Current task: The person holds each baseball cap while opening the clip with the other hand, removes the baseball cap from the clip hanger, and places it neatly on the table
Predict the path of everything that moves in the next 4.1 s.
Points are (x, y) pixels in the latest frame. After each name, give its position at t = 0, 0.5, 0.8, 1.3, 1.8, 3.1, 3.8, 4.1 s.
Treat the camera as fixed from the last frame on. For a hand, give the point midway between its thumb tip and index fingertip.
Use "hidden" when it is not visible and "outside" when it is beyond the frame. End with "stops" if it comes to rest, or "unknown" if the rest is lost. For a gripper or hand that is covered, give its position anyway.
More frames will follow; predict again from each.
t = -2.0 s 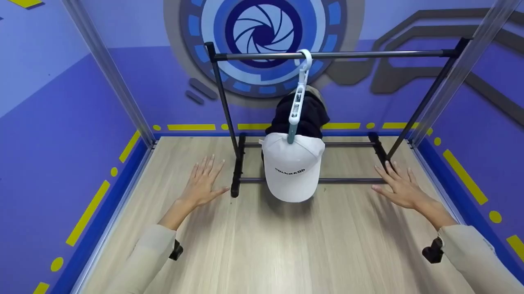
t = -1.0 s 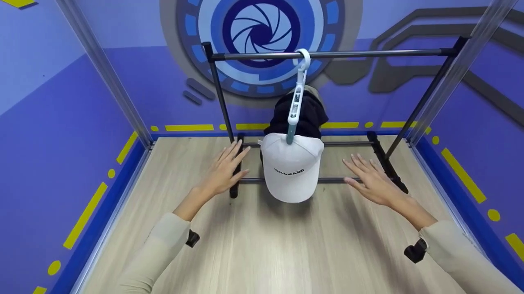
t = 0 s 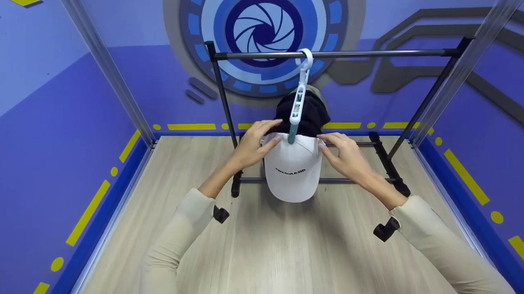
white COLORADO baseball cap: (292, 167) (293, 166) (287, 167) (289, 170) (291, 173) (316, 202) (358, 208) (356, 197)
left hand: (285, 133) (298, 127) (298, 127) (298, 128) (299, 127) (261, 133) (223, 150) (221, 157)
right hand: (320, 145) (300, 143) (296, 148) (299, 152) (297, 158) (327, 185) (361, 188) (366, 180)

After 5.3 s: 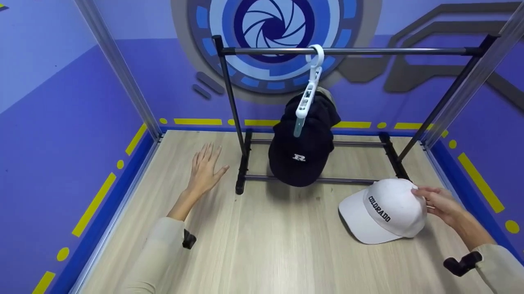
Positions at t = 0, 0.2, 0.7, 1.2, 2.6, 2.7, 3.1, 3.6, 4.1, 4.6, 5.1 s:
white COLORADO baseball cap: (386, 211) (392, 212) (400, 215) (408, 223) stops
navy baseball cap with R logo: (300, 153) (300, 153) (300, 153) (300, 153) (300, 152) (300, 152) (296, 157) (297, 158) (302, 171) (306, 180) (321, 199)
left hand: (227, 159) (227, 160) (225, 161) (240, 153) (308, 108) (309, 109) (309, 110) (309, 108) (305, 110) (277, 118) (244, 138)
right hand: (411, 194) (418, 194) (433, 193) (417, 177) (317, 127) (315, 127) (309, 133) (308, 138) (306, 150) (314, 162) (330, 177)

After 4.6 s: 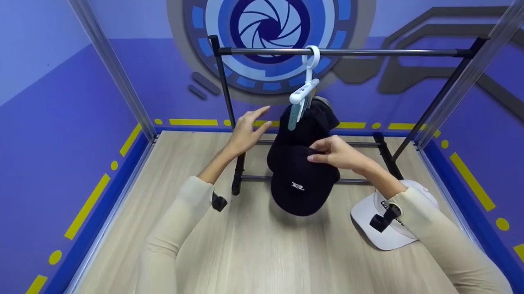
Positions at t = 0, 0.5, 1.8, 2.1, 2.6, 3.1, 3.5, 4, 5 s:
navy baseball cap with R logo: (302, 180) (317, 198) (364, 209) (368, 210) stops
left hand: (274, 118) (240, 139) (228, 158) (229, 159) (229, 159) (234, 158) (245, 157) (268, 139) (302, 104)
right hand: (310, 162) (326, 177) (382, 193) (388, 195) (397, 192) (404, 187) (389, 176) (362, 155) (311, 120)

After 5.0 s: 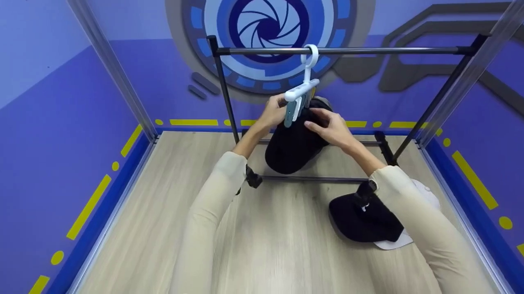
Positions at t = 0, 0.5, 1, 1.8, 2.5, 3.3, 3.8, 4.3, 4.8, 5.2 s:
plain black baseball cap: (293, 143) (293, 147) (296, 146) (306, 175) (312, 174) (326, 185) (326, 186) (325, 194) (329, 200) (337, 204)
left hand: (301, 104) (306, 101) (305, 101) (299, 101) (272, 116) (235, 148) (233, 153) (230, 155) (227, 159) (231, 161)
right hand: (311, 120) (306, 118) (305, 124) (298, 146) (307, 150) (322, 156) (328, 160) (334, 168) (343, 179) (362, 185)

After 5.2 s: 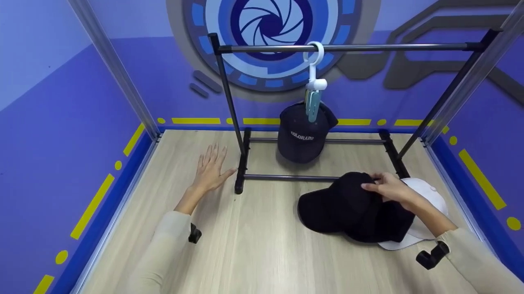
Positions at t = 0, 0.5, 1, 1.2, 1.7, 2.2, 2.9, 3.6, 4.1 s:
dark gray COLORADO baseball cap: (304, 133) (304, 133) (304, 133) (304, 133) (304, 133) (304, 133) (302, 132) (305, 139) (312, 151)
left hand: (234, 161) (234, 164) (237, 165) (246, 162) (276, 141) (300, 97) (313, 98) (313, 100) (309, 100)
right hand: (367, 184) (372, 188) (371, 183) (370, 179) (360, 159) (332, 122) (320, 114) (313, 128) (308, 136)

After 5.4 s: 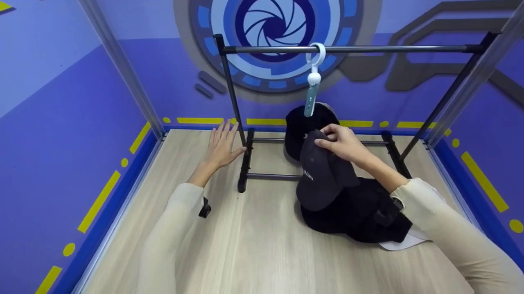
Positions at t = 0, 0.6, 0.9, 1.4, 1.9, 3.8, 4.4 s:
dark gray COLORADO baseball cap: (322, 171) (312, 193) (311, 197) (314, 201) (317, 204) stops
black baseball cap with R logo: (305, 127) (305, 127) (305, 127) (305, 127) (305, 127) (317, 127) (322, 138)
left hand: (245, 139) (236, 154) (239, 158) (242, 162) (247, 161) (321, 114) (329, 110)
right hand: (319, 142) (314, 168) (320, 178) (334, 180) (341, 185) (338, 129) (334, 125)

